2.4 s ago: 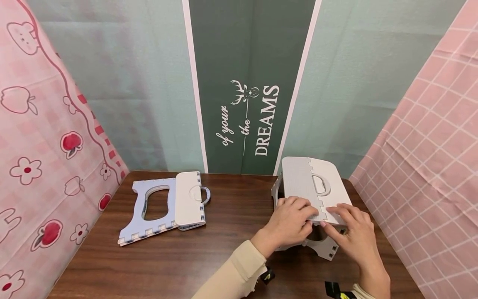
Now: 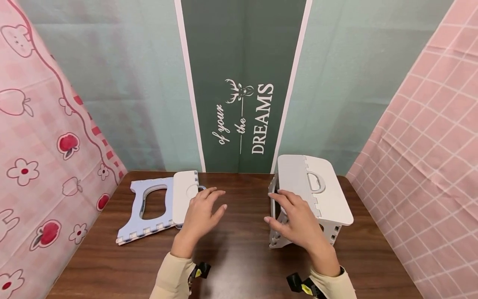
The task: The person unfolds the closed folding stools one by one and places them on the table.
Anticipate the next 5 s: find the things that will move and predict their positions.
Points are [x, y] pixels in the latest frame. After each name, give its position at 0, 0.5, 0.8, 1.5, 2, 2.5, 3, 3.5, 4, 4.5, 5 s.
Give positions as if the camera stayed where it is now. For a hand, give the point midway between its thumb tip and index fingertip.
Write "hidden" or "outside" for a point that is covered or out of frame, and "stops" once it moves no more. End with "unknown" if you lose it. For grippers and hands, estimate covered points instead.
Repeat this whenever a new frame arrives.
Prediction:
left hand: [229, 201] [214, 204] [204, 207] [186, 214] [174, 219] [162, 221] [144, 225] [136, 231] [129, 235] stops
right hand: [273, 209] [253, 217] [243, 221] [225, 227] [222, 228] [214, 225] [206, 222] [204, 216] [202, 220] stops

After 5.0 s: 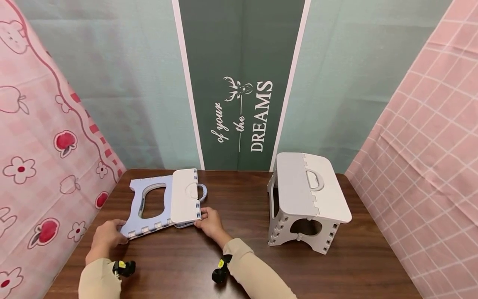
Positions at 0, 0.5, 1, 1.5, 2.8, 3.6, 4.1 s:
blue and white folding stool: [165, 202] [165, 202] [170, 201] [174, 200] [183, 198] [189, 196] [194, 194]
left hand: [125, 234] [127, 238] [134, 239] [139, 239] [153, 240] [161, 239] [169, 238]
right hand: [200, 219] [197, 221] [201, 219] [205, 216] [212, 209] [212, 206] [212, 203]

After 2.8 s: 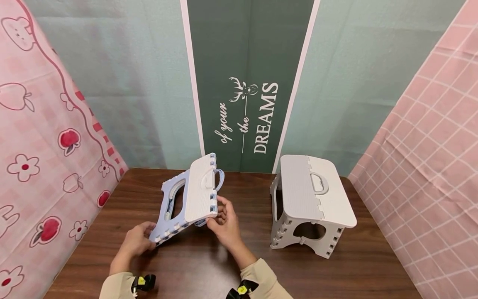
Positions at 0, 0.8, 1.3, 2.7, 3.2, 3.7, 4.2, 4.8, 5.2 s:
blue and white folding stool: [187, 199] [192, 197] [197, 195] [205, 189] [203, 188] [198, 187] stops
left hand: [156, 240] [164, 240] [172, 239] [194, 241] [194, 241] [193, 242] [194, 242] [192, 231] [194, 228]
right hand: [215, 210] [216, 208] [217, 204] [210, 199] [204, 196] [194, 196] [189, 195] stops

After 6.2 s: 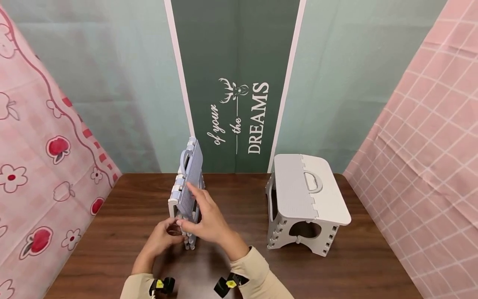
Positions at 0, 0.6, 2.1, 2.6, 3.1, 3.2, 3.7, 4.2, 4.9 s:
right hand: [186, 204] [195, 215] [195, 233] [194, 233] [199, 234] [201, 234] [206, 233] [211, 232] [216, 232]

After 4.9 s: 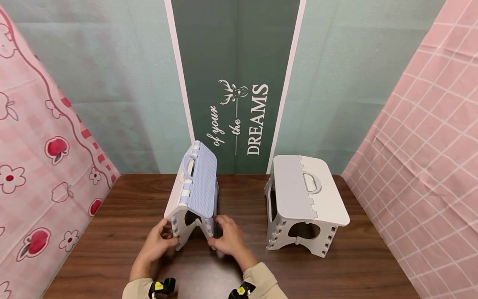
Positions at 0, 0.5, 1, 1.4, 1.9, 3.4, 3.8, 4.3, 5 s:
left hand: [180, 235] [177, 236] [174, 236] [173, 236] [172, 236] [169, 233] [165, 230] [158, 219] [170, 210]
right hand: [215, 232] [217, 233] [218, 233] [219, 232] [220, 231] [216, 231] [218, 224] [217, 210] [204, 204]

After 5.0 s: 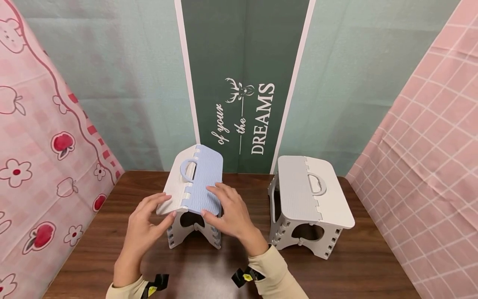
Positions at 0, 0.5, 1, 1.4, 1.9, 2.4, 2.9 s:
left hand: [175, 208] [183, 205] [184, 205] [184, 206] [186, 207] [188, 209] unknown
right hand: [208, 203] [199, 203] stops

